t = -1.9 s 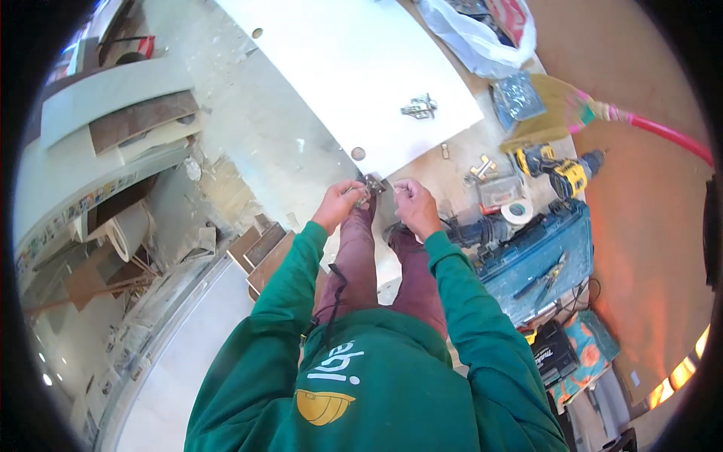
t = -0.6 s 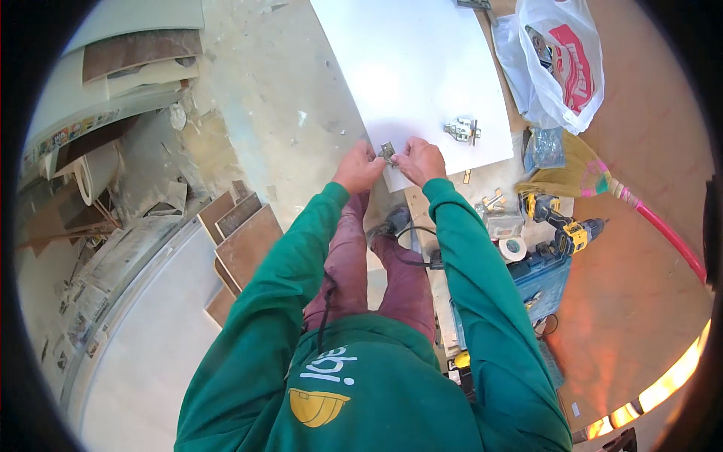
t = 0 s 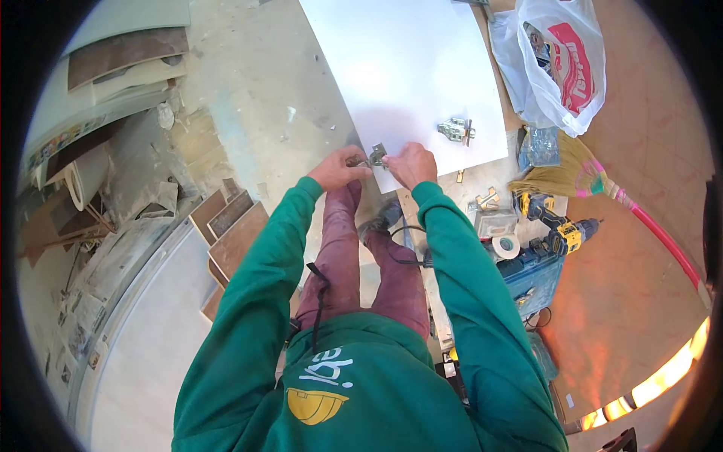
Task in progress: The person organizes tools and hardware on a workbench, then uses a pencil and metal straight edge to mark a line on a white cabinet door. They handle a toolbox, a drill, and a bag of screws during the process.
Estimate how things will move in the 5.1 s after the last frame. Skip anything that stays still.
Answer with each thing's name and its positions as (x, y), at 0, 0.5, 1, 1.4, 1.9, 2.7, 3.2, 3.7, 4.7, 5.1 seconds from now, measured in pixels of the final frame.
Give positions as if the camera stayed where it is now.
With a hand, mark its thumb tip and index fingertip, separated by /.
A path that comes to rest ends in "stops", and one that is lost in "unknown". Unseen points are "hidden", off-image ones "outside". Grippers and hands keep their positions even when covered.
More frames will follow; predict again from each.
left hand: (370, 172)/(363, 166) (371, 162)/(362, 163) (328, 131)/(340, 140) (315, 205)/(312, 201) (355, 232)/(345, 221) (363, 162)/(359, 153) (359, 160)/(359, 153) (354, 160)/(354, 149) (346, 220)/(341, 214) (354, 246)/(348, 237)
right hand: (387, 159)/(402, 159) (383, 160)/(397, 163) (383, 159)/(397, 162) (405, 220)/(414, 217) (393, 283)/(399, 269) (398, 278)/(403, 271) (403, 290)/(407, 284) (384, 357)/(386, 350) (389, 356)/(386, 342) (494, 300)/(504, 298)

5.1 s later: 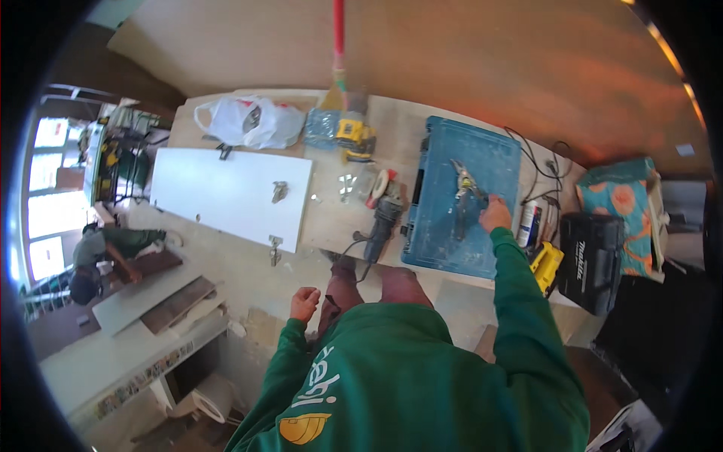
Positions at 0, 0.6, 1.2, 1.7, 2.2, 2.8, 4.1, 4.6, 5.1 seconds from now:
green-handled tin snips: (465, 190) (338, 207) (327, 202) stops
blue plastic toolbox: (463, 198) (463, 198) (463, 198) (462, 202) (470, 200) (515, 214) (464, 199) (459, 199) (482, 204)
yellow pencil: hidden hidden hidden hidden hidden (451, 231) (376, 241) (342, 248) (355, 265)
left hand: (317, 292)/(316, 291) (324, 308)/(324, 307) (296, 310)/(298, 309) (399, 249)/(397, 243) (430, 257)/(423, 254) (460, 277)/(460, 278) (376, 244)/(388, 241) (351, 254)/(357, 252) (346, 259)/(344, 248)
right hand: (483, 210)/(491, 197) (357, 231)/(363, 218) (365, 249)/(371, 239) (496, 254)/(511, 250) (491, 253)/(502, 249) (580, 239)/(593, 226) (442, 211)/(487, 184) (461, 215)/(499, 185) (510, 228)/(540, 201)

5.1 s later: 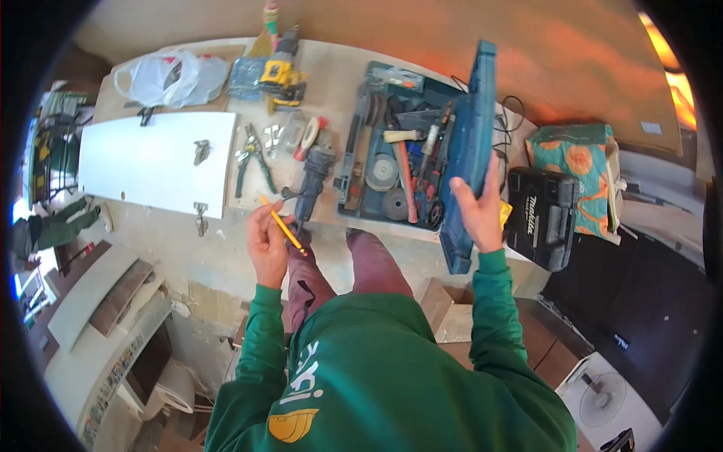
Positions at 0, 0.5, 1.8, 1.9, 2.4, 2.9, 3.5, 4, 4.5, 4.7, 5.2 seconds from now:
blue plastic toolbox: (427, 153) (449, 156) (436, 162) (424, 160) (407, 149) stops
yellow pencil: (284, 226) (297, 209) (245, 253) (247, 250) (235, 291) (243, 289) (260, 288) (273, 280) (345, 242) (370, 237) (281, 195)
wide steel chisel: hidden hidden hidden hidden hidden hidden (450, 221) (441, 255) (429, 291) (401, 251) (385, 264)
black chisel sheath: (484, 177) (484, 177) (484, 177) (484, 177) (484, 177) (484, 177) (484, 178) (464, 232) (425, 252) (377, 212) (270, 179)
left hand: (274, 219)/(271, 207) (292, 202)/(283, 194) (253, 244)/(253, 253) (256, 240)/(257, 248) (243, 284)/(243, 293) (251, 285)/(248, 289) (269, 286)/(263, 290) (280, 279)/(275, 282) (358, 237)/(350, 243) (382, 230)/(378, 241) (296, 187)/(297, 201)
right hand: (461, 179)/(494, 152) (502, 187)/(522, 160) (484, 181)/(507, 157) (453, 174)/(492, 149) (394, 179)/(415, 164) (441, 232)/(451, 231) (445, 221)/(453, 220) (431, 267)/(447, 253) (422, 292)/(429, 289) (394, 255)/(401, 248) (387, 287)/(395, 293)

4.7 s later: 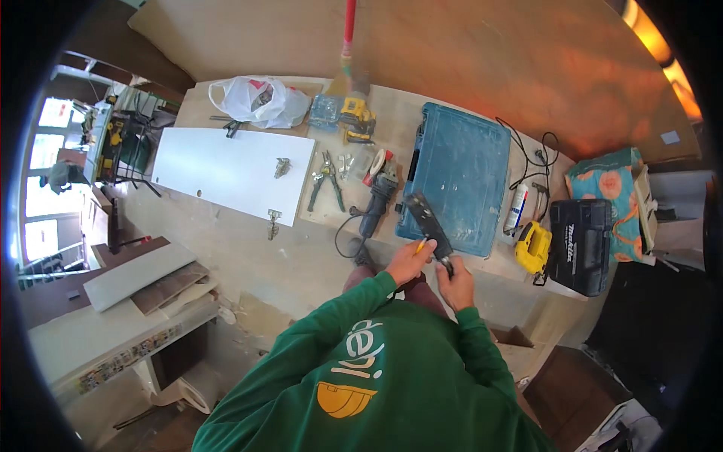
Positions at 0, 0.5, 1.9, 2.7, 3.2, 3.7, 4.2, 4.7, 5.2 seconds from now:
yellow pencil: (421, 245) (349, 213) (324, 238) (310, 243) (306, 216) (301, 236) (308, 267) (339, 283) (380, 238)
wide steel chisel: (447, 266) (433, 277) (386, 288) (373, 324) (382, 326) (379, 354) (388, 366) (384, 370) (389, 371)
black chisel sheath: (428, 224) (339, 199) (345, 314) (345, 314) (345, 314) (345, 314) (345, 314) hidden hidden
left hand: (432, 241)/(428, 254) (361, 209)/(361, 221) (306, 215)/(345, 163) (291, 226)/(323, 164) (292, 200)/(320, 142) (297, 261)/(306, 202) (305, 303)/(318, 244) (333, 290)/(364, 216) (352, 285)/(383, 230)
right hand: (441, 268)/(448, 264) (432, 296)/(439, 305) (378, 197)/(378, 123) (357, 196)/(322, 123) (354, 189)/(307, 130) (344, 262)/(302, 208) (364, 285)/(326, 208) (356, 299)/(348, 214) (388, 308)/(380, 235)

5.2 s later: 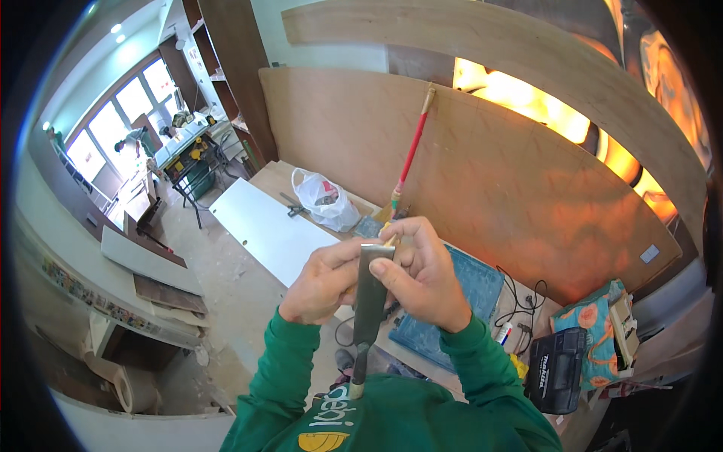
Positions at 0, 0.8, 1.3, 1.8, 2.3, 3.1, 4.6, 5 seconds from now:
yellow pencil: (386, 245) (412, 226) (393, 266) (401, 231) (372, 289) (402, 236) (374, 271) (382, 255)
wide steel chisel: (367, 316) (397, 310) (401, 312) (389, 314) (391, 314) (390, 317) (395, 310) (387, 312)
left hand: (369, 258)/(388, 247) (397, 239)/(415, 226) (382, 266)/(399, 250) (385, 239)/(404, 228) (377, 260)/(398, 252) (383, 252)/(402, 243) (370, 260)/(389, 250) (380, 236)/(403, 224)
right hand: (382, 263)/(388, 237) (411, 243)/(417, 217) (413, 249)/(415, 228) (401, 249)/(410, 224) (408, 249)/(413, 227) (406, 255)/(408, 234) (409, 248)/(412, 226) (400, 249)/(406, 216)

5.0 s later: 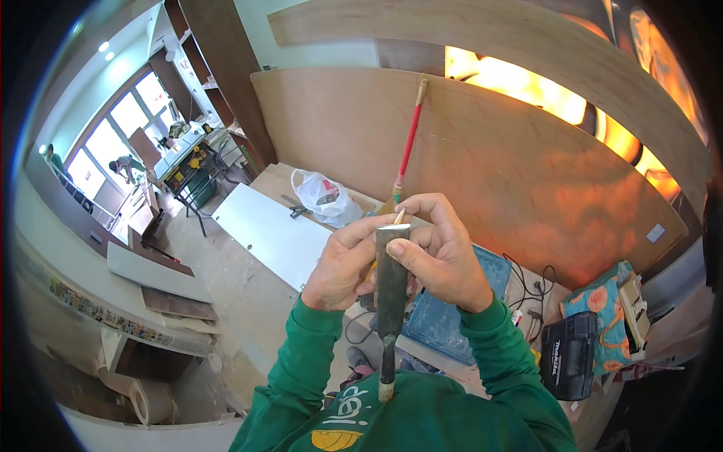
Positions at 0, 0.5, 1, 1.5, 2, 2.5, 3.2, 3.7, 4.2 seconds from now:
yellow pencil: (382, 251) (378, 262) (384, 246) (385, 250) (383, 246) (397, 241) (389, 246) (396, 246) (395, 232)
wide steel chisel: (390, 308) (397, 302) (395, 304) (399, 308) (410, 296) (406, 303) (399, 301) (404, 302) (404, 294)
left hand: (379, 232)/(402, 218) (370, 253)/(391, 243) (381, 227)/(403, 214) (375, 243)/(397, 230) (378, 240)/(397, 226) (389, 242)/(406, 226) (388, 226)/(408, 211) (384, 252)/(401, 237) (392, 224)/(410, 209)
right hand: (399, 244)/(403, 210) (406, 237)/(408, 211) (409, 240)/(403, 205) (411, 248)/(400, 219) (427, 233)/(416, 206) (421, 243)/(413, 217) (416, 231)/(408, 203) (423, 233)/(417, 211) (421, 225)/(414, 204)

